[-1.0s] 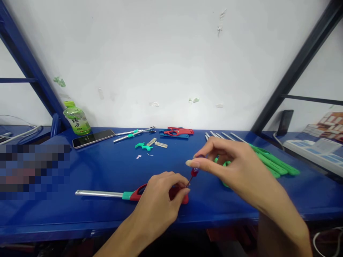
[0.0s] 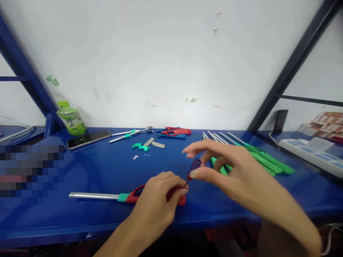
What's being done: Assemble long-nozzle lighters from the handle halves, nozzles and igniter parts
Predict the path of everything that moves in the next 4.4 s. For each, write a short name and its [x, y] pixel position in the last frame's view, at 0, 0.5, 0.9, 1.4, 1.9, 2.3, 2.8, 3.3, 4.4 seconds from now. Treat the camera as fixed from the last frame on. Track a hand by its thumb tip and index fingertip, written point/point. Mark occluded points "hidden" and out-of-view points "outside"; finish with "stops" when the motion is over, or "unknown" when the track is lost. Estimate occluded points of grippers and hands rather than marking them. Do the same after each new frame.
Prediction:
red long-nozzle lighter with teal collar: [128, 198] [128, 200] [128, 198] [129, 197] [129, 197] [130, 198] [129, 197] [128, 196] [194, 166]
small screwdriver with purple-red handle: [191, 175] [189, 178] [190, 174] [191, 175] [191, 178] [191, 176] [190, 173] [188, 175] [276, 152]
left hand: [185, 187]/[188, 195] [181, 190]/[185, 196] [182, 188]/[185, 192] [181, 187]/[185, 193] [182, 186]/[185, 197] [181, 187]/[185, 195] [181, 188]/[184, 196] [181, 187]/[185, 196] [239, 223]/[234, 224]
right hand: [188, 166]/[189, 160] [187, 164]/[195, 164] [183, 159]/[194, 163] [185, 162]/[189, 164] [190, 170]/[183, 167] [188, 168]/[181, 162] [190, 163]/[181, 162] [182, 168]/[193, 170] [305, 119]/[312, 128]

